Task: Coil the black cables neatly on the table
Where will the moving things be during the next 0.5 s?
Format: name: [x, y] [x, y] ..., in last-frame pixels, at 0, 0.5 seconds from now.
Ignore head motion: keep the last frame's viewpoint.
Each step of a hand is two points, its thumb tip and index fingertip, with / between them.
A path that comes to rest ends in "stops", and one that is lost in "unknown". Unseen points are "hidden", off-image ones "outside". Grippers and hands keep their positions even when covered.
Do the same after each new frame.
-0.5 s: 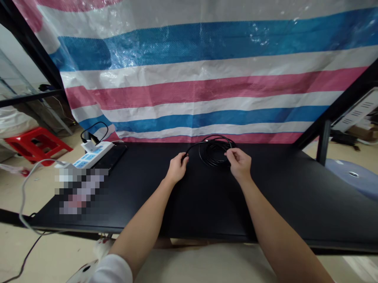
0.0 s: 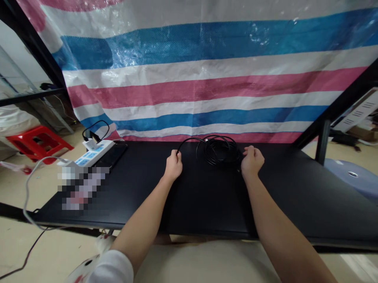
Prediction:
right hand: [252, 144]/[244, 149] [232, 154]/[235, 153]

